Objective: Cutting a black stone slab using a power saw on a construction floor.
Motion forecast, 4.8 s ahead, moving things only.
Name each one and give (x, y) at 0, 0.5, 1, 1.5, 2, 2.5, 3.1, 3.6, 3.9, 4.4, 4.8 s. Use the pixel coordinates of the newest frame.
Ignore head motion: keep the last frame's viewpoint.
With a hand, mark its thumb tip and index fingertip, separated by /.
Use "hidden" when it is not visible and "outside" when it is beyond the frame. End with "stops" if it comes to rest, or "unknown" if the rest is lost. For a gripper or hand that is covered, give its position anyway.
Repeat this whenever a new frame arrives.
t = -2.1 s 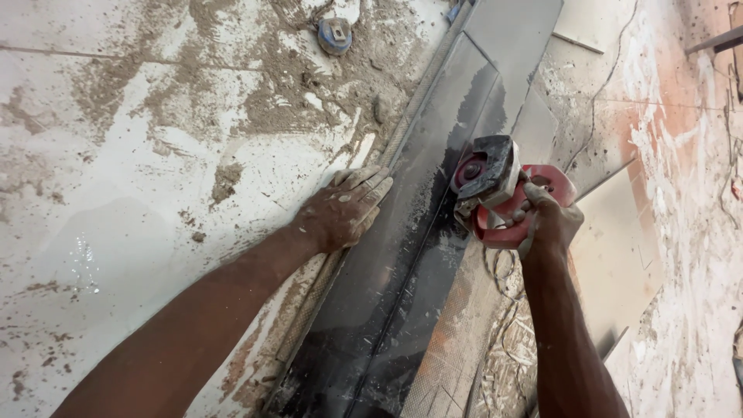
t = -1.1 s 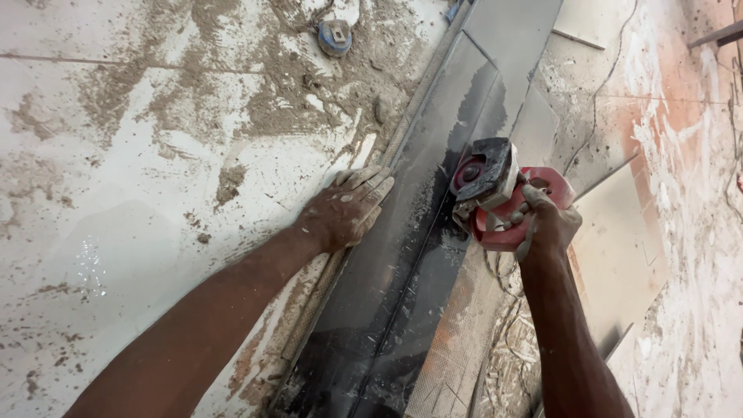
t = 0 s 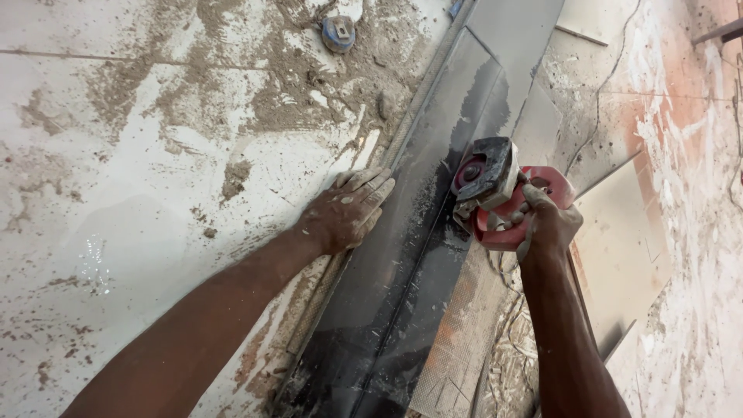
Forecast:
red handheld power saw: (509, 196) (510, 199) (507, 201) (506, 204) (504, 208) (502, 211) (501, 214) (501, 217) (500, 219) stops
right hand: (532, 187)/(533, 187) (532, 191)/(535, 189) (530, 194)/(533, 192) (529, 197)/(530, 196) (528, 200)/(528, 200) (526, 204)/(529, 201) (525, 209)/(528, 202) (524, 212)/(528, 206) (523, 214)/(525, 212) (520, 215)/(520, 217) (521, 218)/(521, 218)

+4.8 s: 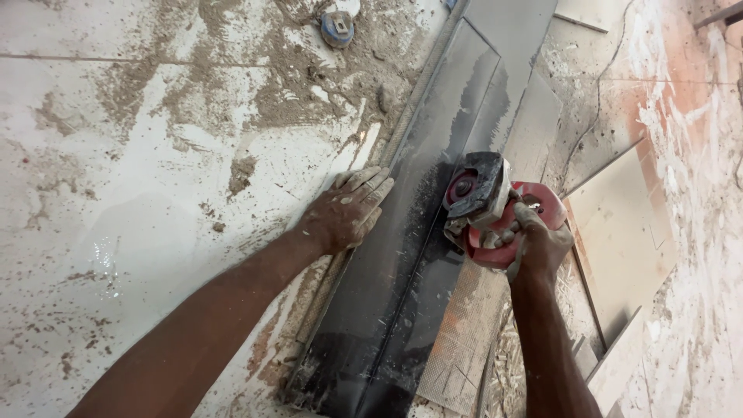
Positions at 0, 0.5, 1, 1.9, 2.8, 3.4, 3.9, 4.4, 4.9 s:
right hand: (522, 207)/(522, 207) (522, 209)/(525, 208) (522, 211)/(526, 206) (520, 213)/(525, 207) (518, 215)/(520, 213) (514, 218)/(516, 213) stops

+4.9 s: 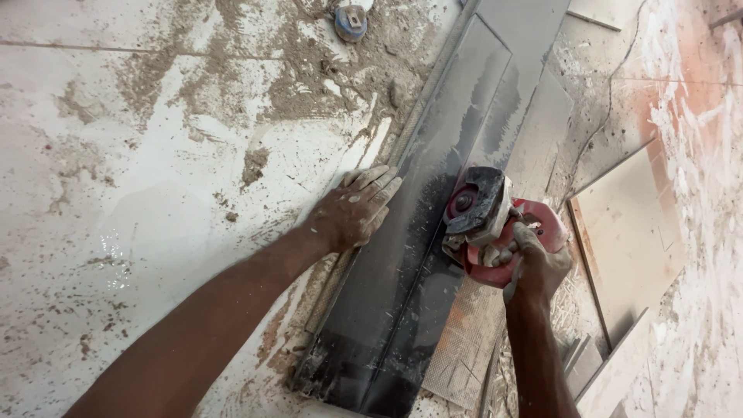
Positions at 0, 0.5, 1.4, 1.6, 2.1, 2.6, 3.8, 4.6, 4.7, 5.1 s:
red handheld power saw: (500, 228) (497, 228) (496, 231) (496, 231) (494, 234) (493, 236) (489, 240) stops
left hand: (381, 219)/(388, 190) (366, 239)/(373, 205) (368, 239)/(375, 205) (368, 240)/(375, 205) (370, 235)/(384, 197) (367, 240)/(381, 198) (367, 235)/(376, 199) (368, 237)/(381, 197) (365, 238)/(382, 197) (371, 228)/(387, 189)
right hand: (522, 225)/(527, 219) (519, 226)/(524, 221) (519, 230)/(520, 226) (517, 231)/(517, 226) (514, 233)/(515, 233) (514, 236)/(516, 231) (509, 240)/(510, 238) (507, 243)/(514, 235) stops

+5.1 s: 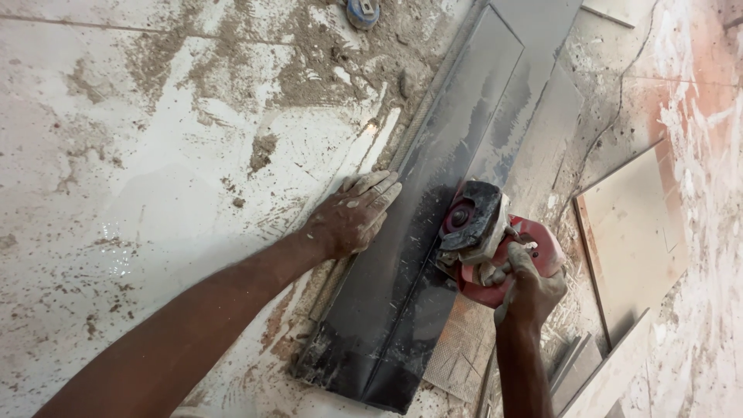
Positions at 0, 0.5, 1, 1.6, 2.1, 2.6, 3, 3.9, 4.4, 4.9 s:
red handheld power saw: (497, 244) (496, 246) (495, 252) (495, 257) (496, 254) (496, 252) (495, 253) (489, 262) (488, 265) (488, 270)
left hand: (378, 224)/(397, 185) (375, 234)/(389, 195) (361, 259)/(382, 221) (364, 254)/(383, 223) (365, 255)/(382, 219) stops
right hand: (516, 247)/(526, 237) (515, 249)/(524, 241) (515, 255)/(521, 243) (514, 260)/(519, 252) (517, 258)/(522, 251) (516, 256)/(523, 248) (515, 257)/(524, 247) (515, 269)/(519, 257) (512, 272)/(519, 258) (510, 276)/(517, 263)

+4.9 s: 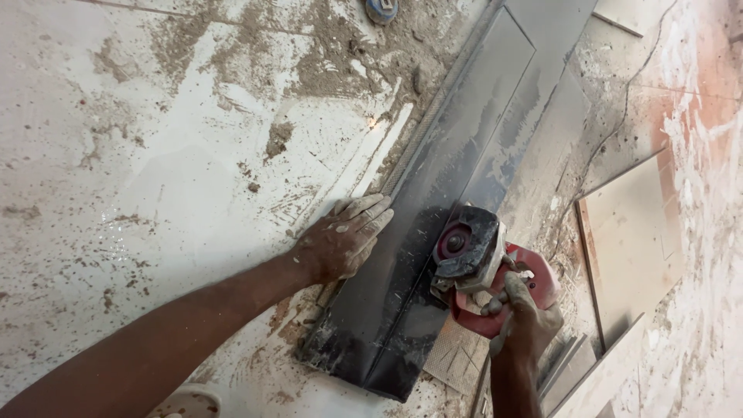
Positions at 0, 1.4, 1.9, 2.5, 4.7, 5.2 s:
red handheld power saw: (491, 271) (488, 271) (488, 274) (487, 272) (505, 385) (516, 393)
right hand: (514, 277)/(521, 265) (511, 276)/(517, 269) (509, 280)/(516, 269) (508, 279)/(512, 269) (553, 367)/(527, 361) (563, 371)/(540, 369)

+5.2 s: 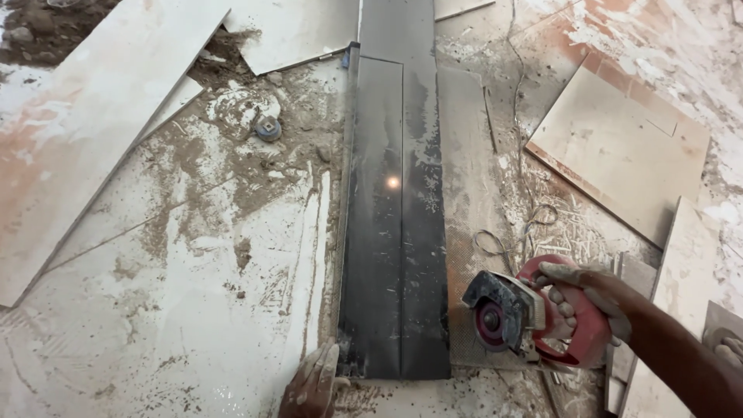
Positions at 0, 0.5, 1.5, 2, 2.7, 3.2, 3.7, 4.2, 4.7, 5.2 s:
red handheld power saw: (536, 316) (537, 317) (522, 290) (527, 309) (446, 235) (437, 225) stops
right hand: (549, 268)/(541, 282) (550, 269)/(542, 283) (529, 244)/(527, 262) (561, 267)/(546, 279) (458, 227)/(461, 224) (446, 216)/(447, 213) (443, 216)/(446, 211) (445, 214)/(447, 205) (441, 214)/(446, 202) (439, 213)/(443, 202)

